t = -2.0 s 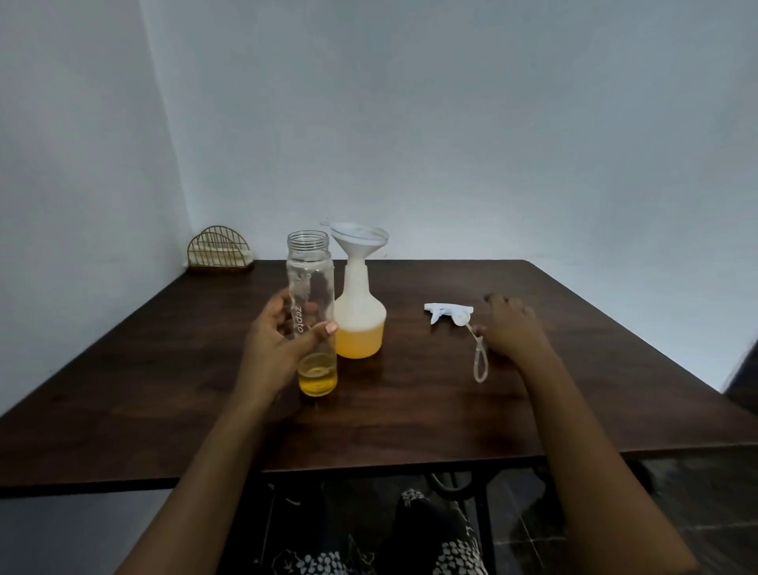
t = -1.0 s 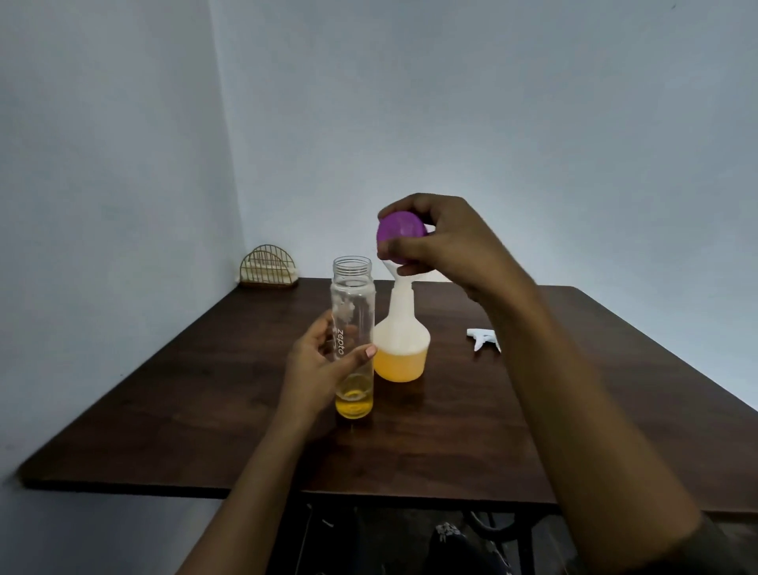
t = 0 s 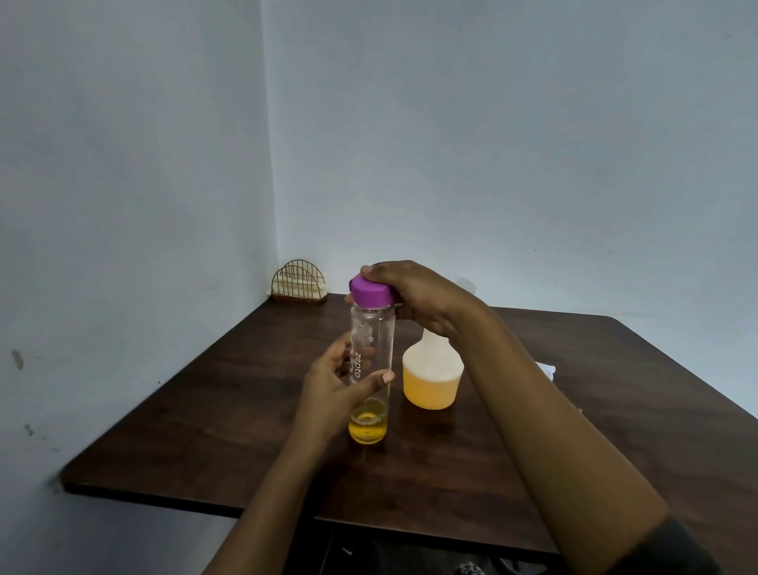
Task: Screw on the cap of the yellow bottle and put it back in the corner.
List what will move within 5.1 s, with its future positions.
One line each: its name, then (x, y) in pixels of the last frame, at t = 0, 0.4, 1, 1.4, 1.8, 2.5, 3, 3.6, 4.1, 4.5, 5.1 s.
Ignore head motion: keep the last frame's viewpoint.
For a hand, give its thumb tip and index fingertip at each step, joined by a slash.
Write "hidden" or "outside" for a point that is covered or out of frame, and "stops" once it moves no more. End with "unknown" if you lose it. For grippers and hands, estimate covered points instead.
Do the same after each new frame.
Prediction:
clear bottle with yellow liquid: (371, 364) (371, 363) (369, 365) (371, 366) (370, 366) (370, 366) (370, 365) (369, 367) (368, 367) (367, 365) (337, 334)
purple bottle cap: (372, 292) (372, 288) (366, 289) (371, 292) (372, 292) (371, 294) (371, 295) (369, 291) (368, 293) (369, 292) (338, 271)
left hand: (391, 376)/(366, 331) (394, 376)/(365, 328) (390, 378)/(367, 330) (390, 378)/(365, 330) (391, 378)/(365, 330) (391, 378)/(366, 329) (392, 378)/(370, 333) (393, 379)/(371, 332) (389, 372)/(369, 334) (395, 379)/(367, 336) (303, 359)/(286, 338)
right hand: (363, 271)/(353, 285) (363, 252)/(362, 271) (377, 301)/(344, 281) (355, 305)/(367, 286) (380, 289)/(350, 277) (346, 292)/(360, 284) (342, 290)/(366, 282) (348, 298)/(366, 274) (348, 286)/(364, 279) (351, 317)/(381, 277) (317, 348)/(345, 317)

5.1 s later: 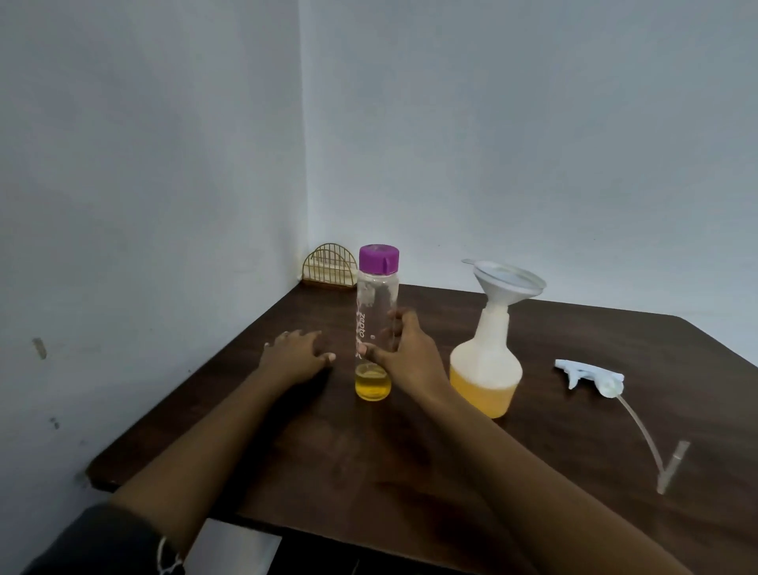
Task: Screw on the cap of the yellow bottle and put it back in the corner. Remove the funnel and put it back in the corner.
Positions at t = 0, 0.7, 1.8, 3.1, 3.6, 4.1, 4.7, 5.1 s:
clear bottle with yellow liquid: (375, 328) (384, 258) (372, 249) stops
purple bottle cap: (379, 258) (387, 214) (374, 210) stops
white plastic funnel: (507, 283) (507, 283) (507, 283) (502, 284) (493, 276) (498, 283) (513, 258) (510, 264)
left hand: (338, 353)/(319, 329) (342, 341)/(324, 322) (339, 339)/(321, 324) (513, 349)/(493, 318) stops
right hand: (357, 345)/(387, 311) (364, 265)/(388, 259) (359, 253)/(373, 246) (481, 263)/(467, 263) (509, 253)/(505, 258) (517, 260)/(513, 264) (535, 241)/(533, 246) (529, 246)/(528, 252)

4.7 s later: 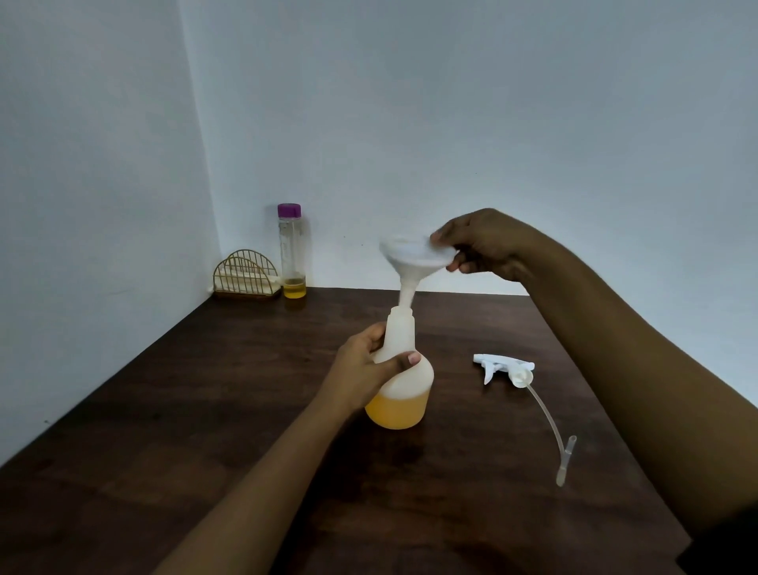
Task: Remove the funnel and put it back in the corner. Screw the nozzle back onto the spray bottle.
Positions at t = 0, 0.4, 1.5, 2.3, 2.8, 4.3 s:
white plastic funnel: (416, 257) (413, 264) (333, 266) (334, 301) (327, 293) (337, 290)
left hand: (419, 351)/(399, 318) (420, 352)/(398, 320) (304, 337)/(294, 313) (304, 346)/(297, 321) (303, 344)/(298, 321) (550, 443)/(566, 466)
right hand: (433, 239)/(431, 244) (429, 244)/(428, 250) (351, 269)/(357, 265) (352, 305)/(352, 294) (324, 298)/(337, 283) (505, 364)/(541, 372)

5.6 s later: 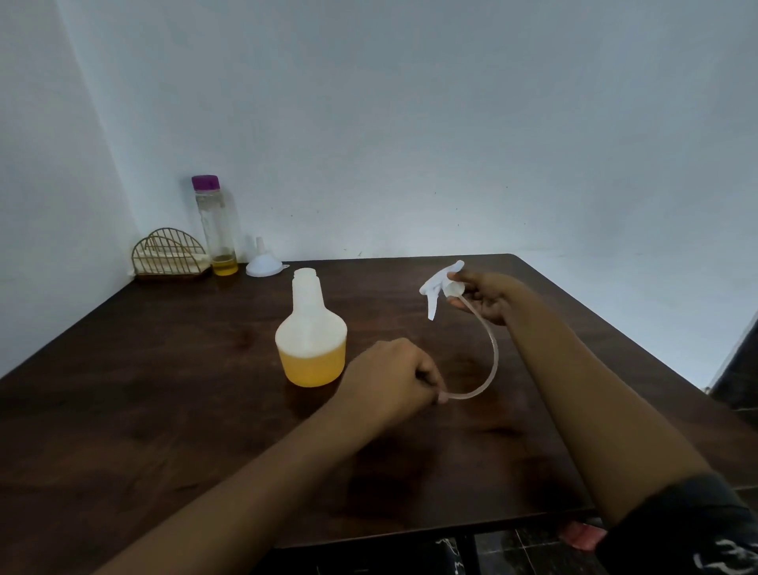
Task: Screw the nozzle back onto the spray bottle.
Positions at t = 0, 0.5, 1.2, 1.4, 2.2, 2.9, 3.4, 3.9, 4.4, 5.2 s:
white spray nozzle with tube: (443, 283) (409, 192) (398, 154) (405, 150) (410, 98) (315, 146) (289, 232) (289, 245) (287, 244) (290, 250)
left hand: (447, 390)/(447, 388) (265, 228)/(268, 216) (281, 245)/(279, 236) (294, 252)/(278, 237) (295, 266)/(294, 254) (303, 283)/(303, 259) (320, 309)/(310, 281) stops
right hand: (447, 278)/(451, 288) (414, 196)/(407, 196) (383, 179)/(384, 172) (389, 175)/(391, 166) (393, 124)/(389, 112) (327, 181)/(312, 168) (304, 256)/(298, 246) (305, 267)/(297, 256) (297, 270)/(300, 265) (301, 283)/(296, 251)

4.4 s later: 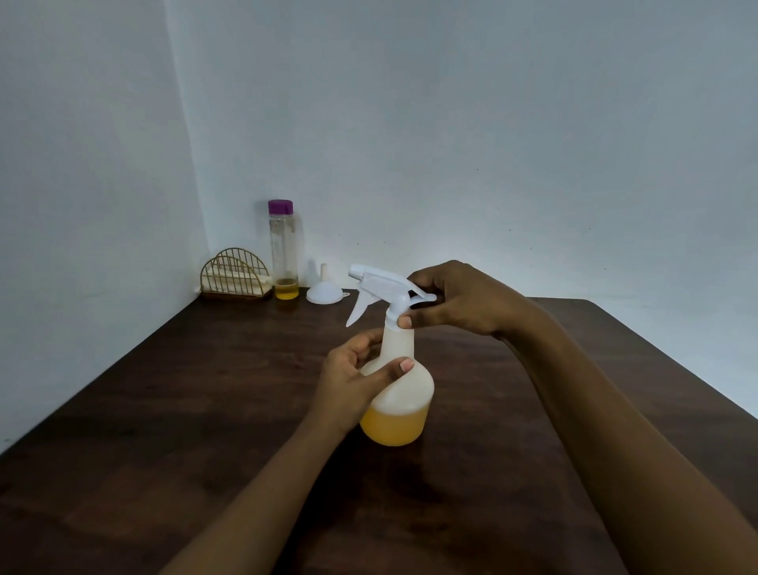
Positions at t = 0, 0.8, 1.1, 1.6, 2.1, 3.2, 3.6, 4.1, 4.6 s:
white spray nozzle with tube: (386, 288) (387, 294) (388, 292) (387, 289) (397, 284) (412, 288) (418, 289) stops
left hand: (410, 364)/(398, 331) (410, 366)/(398, 328) (410, 366)/(397, 330) (410, 368)/(398, 335) (408, 370)/(402, 342) (411, 374)/(409, 344) (412, 373)/(409, 352) (421, 412)/(410, 351) (430, 394)/(394, 344)
right hand: (396, 319)/(398, 312) (398, 333)/(390, 294) (395, 329)/(381, 302) (392, 332)/(388, 313) (402, 334)/(394, 304) (383, 336)/(394, 305) (387, 324)/(407, 303) (396, 324)/(391, 314) (391, 315)/(403, 298)

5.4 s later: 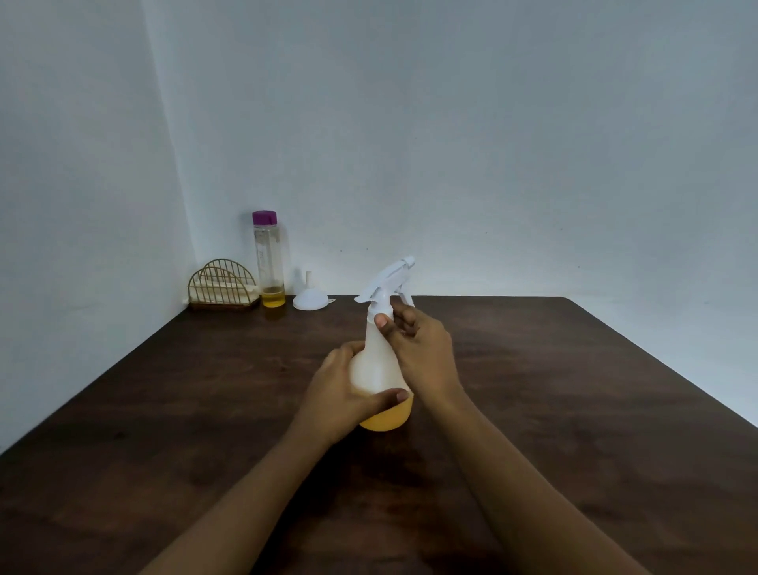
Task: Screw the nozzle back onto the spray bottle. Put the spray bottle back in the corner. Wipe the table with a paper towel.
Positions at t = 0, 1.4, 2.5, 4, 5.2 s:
white spray nozzle with tube: (390, 280) (487, 372) (488, 353) (353, 235) (341, 228)
translucent white spray bottle: (381, 379) (614, 484) (598, 473) (361, 292) (345, 274)
left hand: (408, 394)/(371, 343) (225, 406)/(229, 396) (221, 408)/(229, 398) (226, 343)/(222, 329) (206, 289)/(212, 243)
right hand: (375, 315)/(379, 299) (483, 408)/(480, 409) (497, 398)/(477, 395) (346, 261)/(361, 257) (230, 286)/(223, 247)

